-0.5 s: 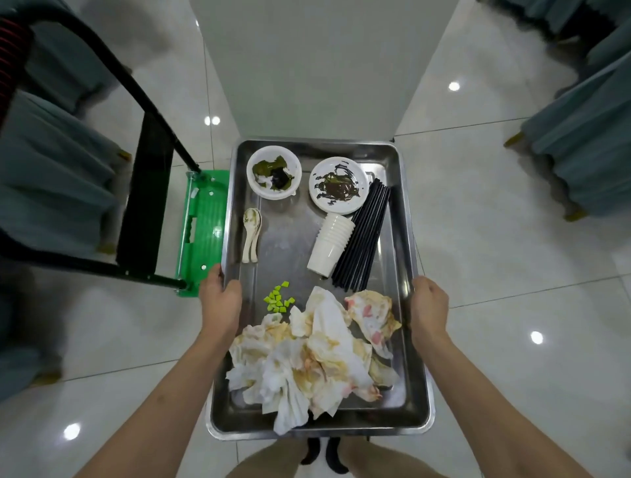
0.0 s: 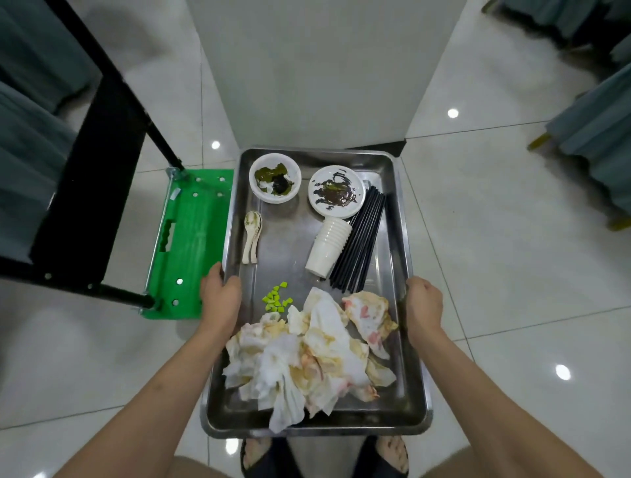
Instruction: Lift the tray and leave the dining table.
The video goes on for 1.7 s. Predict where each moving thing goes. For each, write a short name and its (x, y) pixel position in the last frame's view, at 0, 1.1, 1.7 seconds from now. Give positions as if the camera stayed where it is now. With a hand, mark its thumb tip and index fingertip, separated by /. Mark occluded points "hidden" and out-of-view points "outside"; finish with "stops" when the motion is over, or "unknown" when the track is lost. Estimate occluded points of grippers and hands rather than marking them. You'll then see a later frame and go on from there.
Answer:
steel tray with dirty dishes and napkins: (317, 284) (312, 245) (315, 244)
left hand: (232, 283)/(224, 266) (248, 235)/(247, 235) (253, 236)/(247, 237)
right hand: (411, 287)/(412, 296) (383, 233)/(380, 239) (380, 234)/(376, 243)

